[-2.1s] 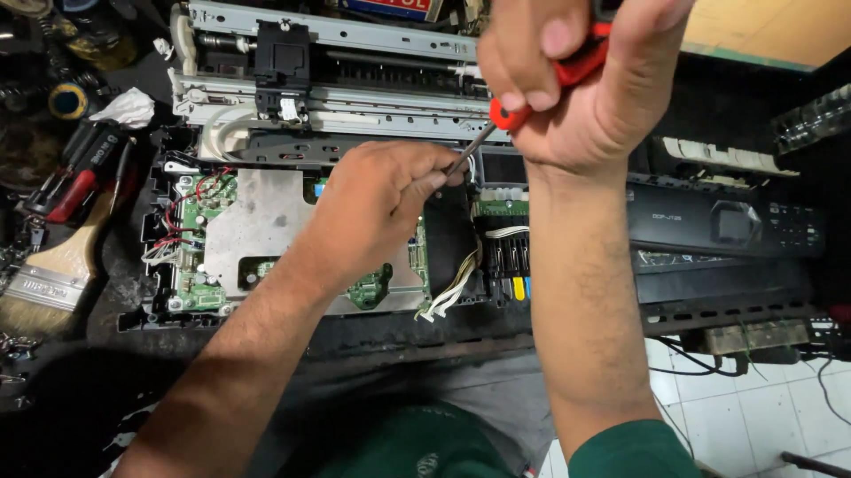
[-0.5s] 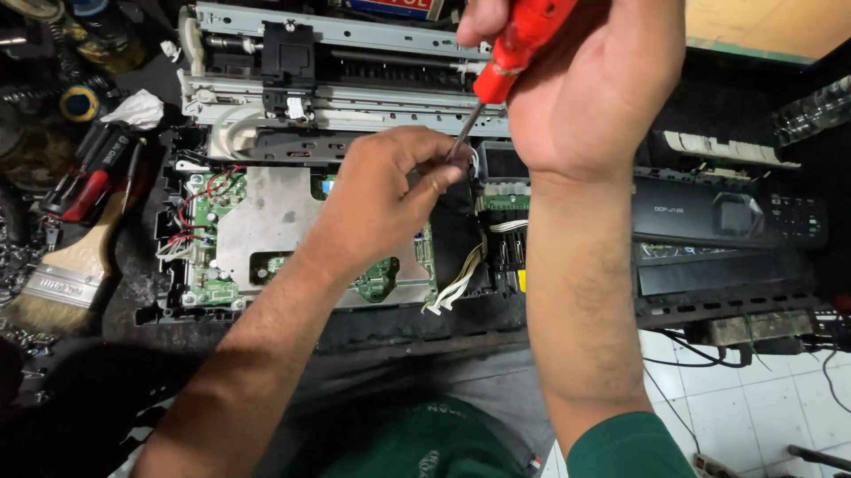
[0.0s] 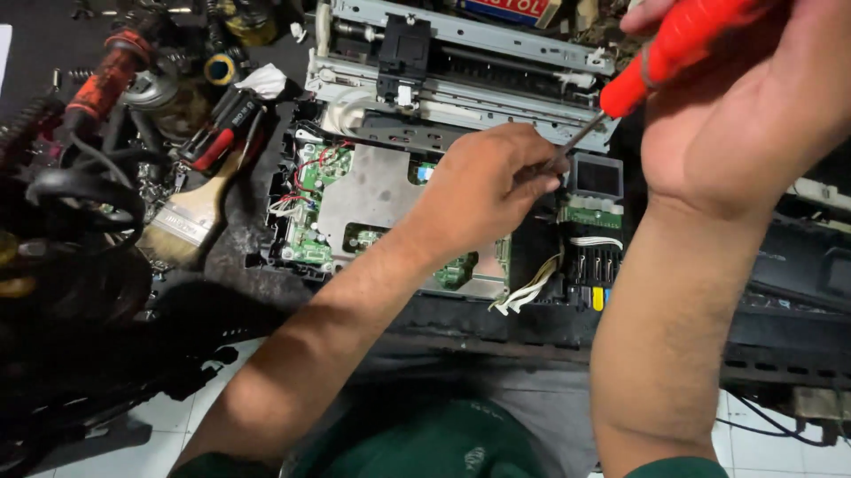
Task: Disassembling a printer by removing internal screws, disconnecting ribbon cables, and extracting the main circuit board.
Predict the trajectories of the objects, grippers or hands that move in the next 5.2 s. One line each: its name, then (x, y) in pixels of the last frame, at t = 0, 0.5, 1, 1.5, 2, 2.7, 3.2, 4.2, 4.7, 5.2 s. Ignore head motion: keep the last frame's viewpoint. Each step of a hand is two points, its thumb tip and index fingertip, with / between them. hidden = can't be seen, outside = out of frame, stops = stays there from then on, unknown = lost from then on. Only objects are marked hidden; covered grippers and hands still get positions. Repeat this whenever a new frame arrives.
red-handled screwdriver: (628, 90) (636, 102) (714, 139) (780, 175) (818, 183) (837, 198) (829, 192) (465, 6) outside (616, 135)
left hand: (553, 186)/(550, 176) (542, 217)/(537, 162) (488, 205)/(506, 191) (495, 201)/(502, 198) (507, 192)/(500, 195) (497, 198)/(499, 202) (518, 163)/(542, 178) (278, 139)/(304, 121) (295, 153)/(309, 128) (270, 178)/(267, 180)
right hand: outside/(703, 12) outside/(703, 16) outside/(794, 72) outside outside outside outside outside outside (735, 58)/(731, 85)

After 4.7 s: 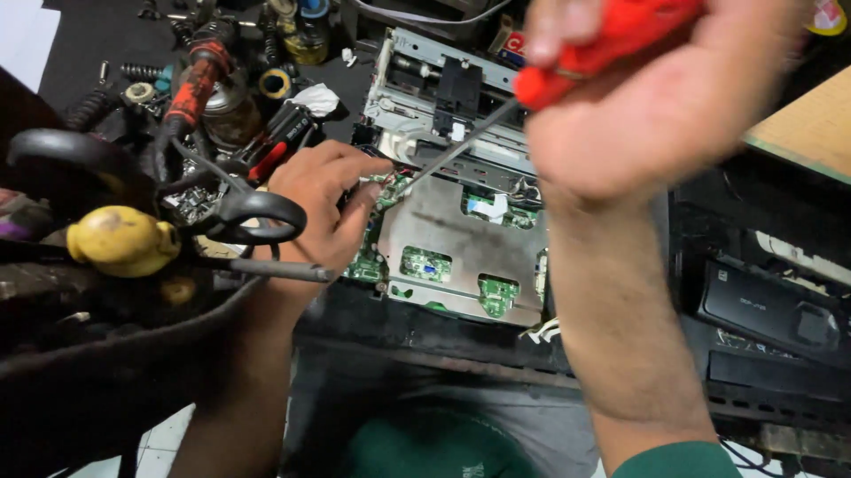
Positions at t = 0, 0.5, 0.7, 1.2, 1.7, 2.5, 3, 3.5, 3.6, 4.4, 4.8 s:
red-handled screwdriver: (543, 88) (699, 209) (602, 221) (466, 218) (446, 225) (446, 236) (453, 234) (448, 243) (446, 245) (485, 247) (438, 244)
left hand: (372, 185)/(389, 163) (358, 211)/(355, 213) (338, 227)/(350, 219) (390, 270)/(402, 265) (398, 277)/(400, 269) (402, 277)/(396, 275) (402, 275)/(400, 273) (398, 275)/(399, 275) (400, 276)/(398, 280) (396, 280)/(392, 274) (403, 277)/(399, 271)
right hand: outside/(614, 10) (820, 169)/(807, 184) (780, 183)/(730, 134) (647, 152)/(593, 109) (610, 143)/(545, 117) (594, 154)/(511, 145) (594, 145)/(506, 157) (549, 182)/(460, 212) (544, 184)/(456, 221) (616, 252)/(515, 312) (529, 232)/(437, 135)

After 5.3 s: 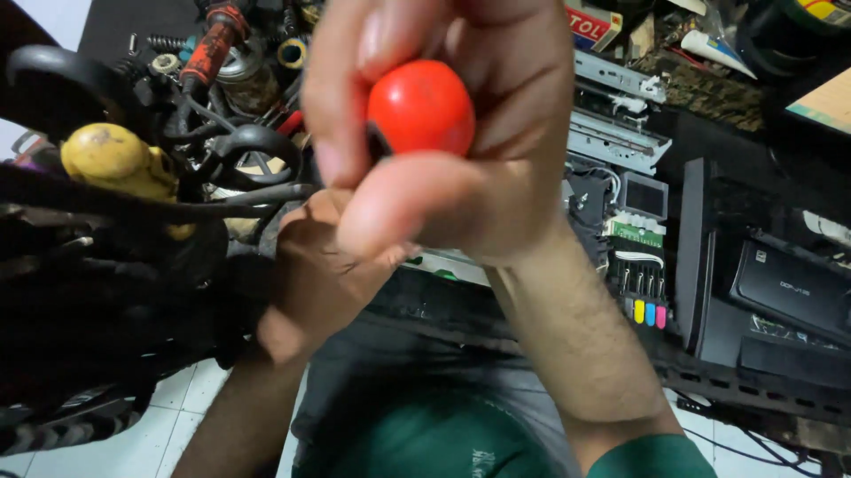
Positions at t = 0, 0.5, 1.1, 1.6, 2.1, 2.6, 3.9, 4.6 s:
red-handled screwdriver: (419, 117) (416, 166) (427, 178) (542, 159) (467, 270) stops
metal shield plate with cutouts: (452, 266) (452, 266) (452, 266) (452, 266) (452, 266) (452, 202) (457, 198) (477, 199)
left hand: (412, 246)/(370, 203) (411, 231)/(408, 225) (413, 233)/(410, 226) (389, 249)/(379, 237) (397, 279)/(388, 255) (397, 273)/(390, 251) (385, 255)/(391, 249) (390, 248)/(397, 247)
right hand: (357, 221)/(383, 61) (413, 146)/(358, 43) (456, 89)/(414, 82) (816, 33)/(622, 91) (443, 298)/(450, 246) (440, 281)/(451, 260) (447, 275)/(449, 253) (447, 273)/(449, 250)

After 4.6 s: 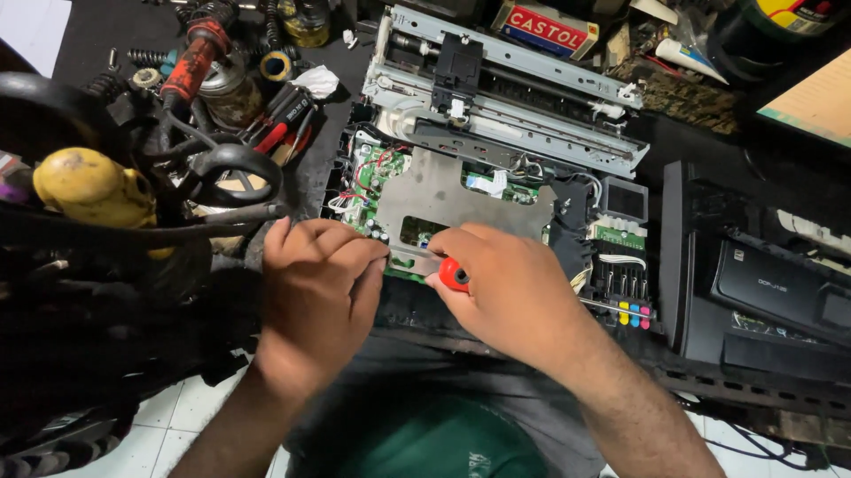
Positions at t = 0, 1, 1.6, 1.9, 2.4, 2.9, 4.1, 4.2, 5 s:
red-handled screwdriver: (455, 275) (454, 284) (558, 284) (557, 282) (555, 284) (597, 275) outside outside (846, 283)
metal shield plate with cutouts: (459, 210) (461, 217) (473, 221) (469, 225) (475, 230) (493, 218) (797, 232) (793, 228) (758, 230)
small silver screw: hidden hidden (373, 196) (385, 190) (388, 180) (398, 172) (455, 198) (459, 201) (576, 211)
left hand: (378, 257)/(385, 256) (351, 246)/(345, 233) (368, 203)/(373, 197) (377, 197)/(394, 201) (388, 192)/(408, 199) (402, 177)/(418, 172) (482, 199)/(481, 196) (489, 203)/(485, 196) (530, 199)/(552, 214)
right hand: (436, 280)/(438, 258) (433, 294)/(437, 260) (516, 286)/(542, 273) (501, 307)/(550, 226) (505, 315)/(537, 221) (556, 271)/(577, 203) (845, 303)/outside (840, 293)/(847, 267) (795, 264)/(834, 255)

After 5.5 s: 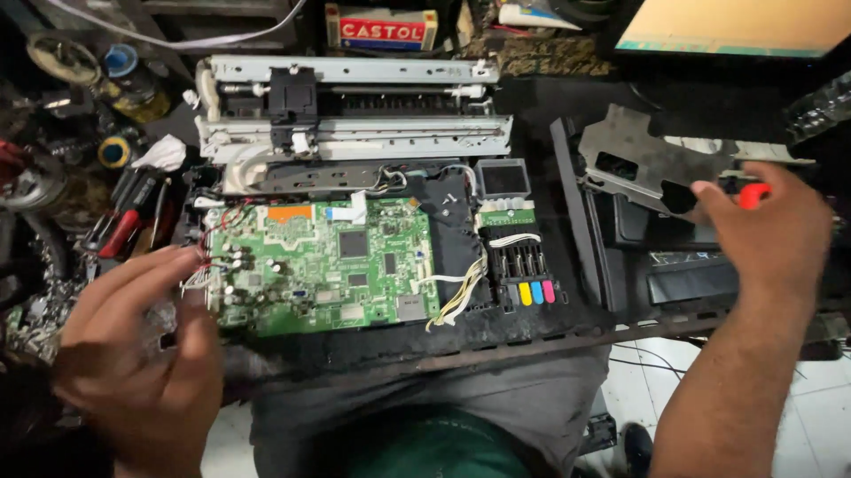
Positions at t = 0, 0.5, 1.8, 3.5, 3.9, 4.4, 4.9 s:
red-handled screwdriver: (753, 197) (594, 320) (631, 313) (604, 183) (270, 78) (137, 81) (121, 91)
metal shield plate with cutouts: (661, 166) (468, 156) stops
left hand: (192, 287)/(197, 258) (211, 370)/(146, 282) (196, 286)/(198, 247) (199, 253)/(218, 214) (201, 277)/(228, 213) (196, 263)/(221, 208) (195, 258)/(218, 209)
right hand: (697, 187)/(748, 170) (547, 328)/(556, 260) (577, 308)/(586, 237) (677, 108)/(682, 172) outside outside outside

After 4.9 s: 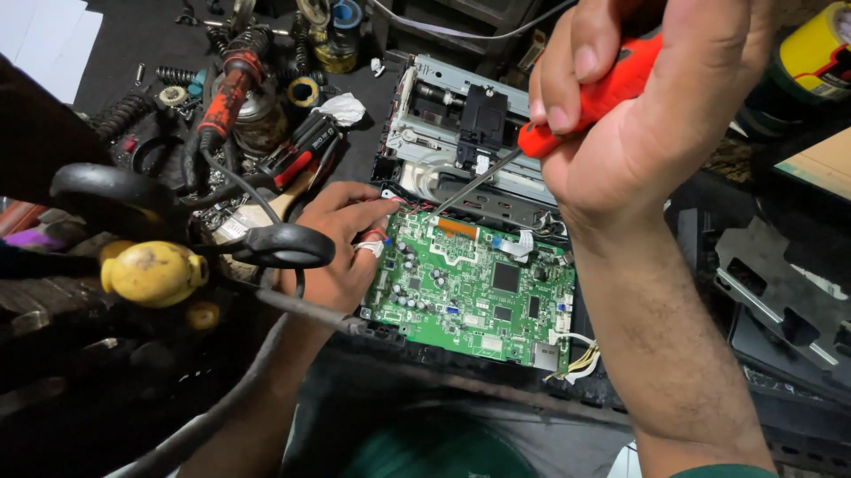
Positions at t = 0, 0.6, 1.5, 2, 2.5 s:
red-handled screwdriver: (539, 138) (536, 149) (519, 136) (493, 143) (464, 114)
left hand: (362, 237)/(395, 198) (380, 229)/(399, 198) (359, 258)/(394, 243) (462, 176)/(468, 195) (454, 177)/(458, 189)
right hand: outside/(635, 4) outside/(609, 24) (666, 17)/(598, 6) (580, 4)/(548, 41) (491, 55)/(503, 68)

